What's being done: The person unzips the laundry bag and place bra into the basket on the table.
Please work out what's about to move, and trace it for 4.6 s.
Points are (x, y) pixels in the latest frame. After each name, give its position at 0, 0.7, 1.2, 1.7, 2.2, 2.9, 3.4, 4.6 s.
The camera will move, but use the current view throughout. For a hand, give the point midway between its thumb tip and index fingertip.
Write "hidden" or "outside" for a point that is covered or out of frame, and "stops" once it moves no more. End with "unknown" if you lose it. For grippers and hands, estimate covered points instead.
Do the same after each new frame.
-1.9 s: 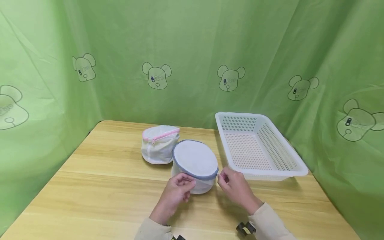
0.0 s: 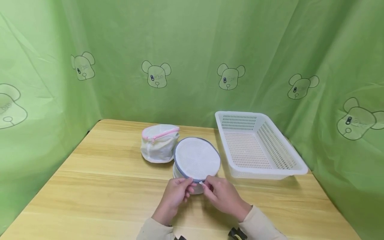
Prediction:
white mesh laundry bag with blue-gray zipper: (196, 165) (194, 165) (193, 166) (193, 166) (192, 167) (188, 169) (188, 170) (190, 172)
left hand: (204, 180) (202, 180) (203, 181) (196, 177) (185, 171) (207, 181) (184, 167) (184, 176)
right hand: (214, 187) (220, 184) (223, 181) (229, 176) (225, 169) (209, 177) (213, 176) (217, 173)

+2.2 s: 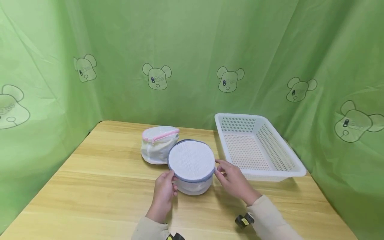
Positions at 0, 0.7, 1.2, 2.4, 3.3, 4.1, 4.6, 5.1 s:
left hand: (185, 172) (207, 182) (184, 168) (184, 177) (189, 178) stops
right hand: (224, 170) (208, 177) (212, 177) (216, 174) (209, 179) (212, 172) (215, 161) (220, 150)

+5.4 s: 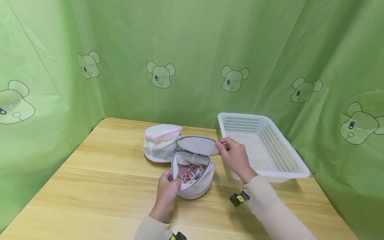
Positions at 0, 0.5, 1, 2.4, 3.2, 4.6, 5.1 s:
right hand: (226, 144) (228, 139) (226, 141) (208, 168) (201, 176) (200, 168) (203, 173)

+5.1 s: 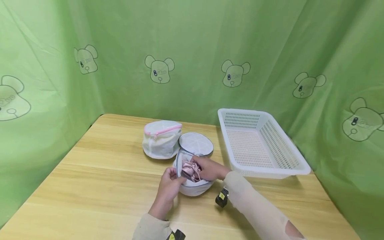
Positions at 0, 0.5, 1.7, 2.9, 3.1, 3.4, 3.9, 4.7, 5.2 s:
pink satin bra: (191, 171) (191, 172) (190, 166) (190, 159) (191, 158) (193, 157) (193, 153) (196, 145) (200, 140)
right hand: (203, 170) (204, 169) (205, 163) (206, 156) (207, 156) (208, 155) (207, 151) (210, 144) (214, 140)

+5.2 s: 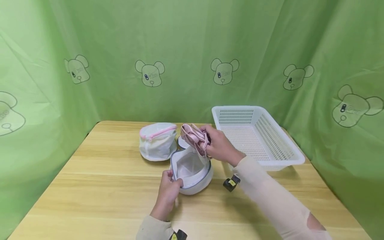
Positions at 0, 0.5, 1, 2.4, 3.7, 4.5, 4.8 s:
pink satin bra: (196, 139) (206, 136) (219, 135) (237, 142) (246, 142) (242, 148) (242, 148)
left hand: (188, 176) (188, 176) (188, 177) (188, 177) (181, 164) (170, 143) (167, 139)
right hand: (209, 137) (219, 134) (232, 134) (251, 141) (260, 143) (263, 148) (263, 148)

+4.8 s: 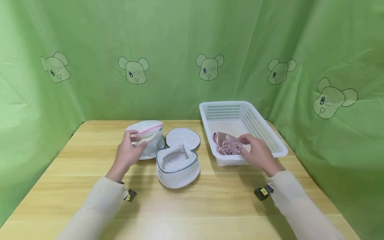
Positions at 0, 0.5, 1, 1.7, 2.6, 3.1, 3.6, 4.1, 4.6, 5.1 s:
white mesh laundry bag with blue-gray zipper: (178, 166) (178, 166) (178, 166) (178, 166) (177, 165) (181, 153) (184, 147) (186, 145) stops
white mesh laundry bag with pink zipper: (145, 139) (145, 139) (147, 139) (145, 140) (144, 144) (142, 146) (145, 152) (150, 163) (154, 165) (152, 165)
left hand: (153, 137) (153, 134) (156, 137) (153, 136) (154, 140) (154, 143) (156, 153) (158, 164) (162, 171) (156, 170)
right hand: (248, 143) (243, 149) (233, 158) (215, 171) (181, 193) (184, 182) (187, 173) (190, 166) (192, 159) (190, 155)

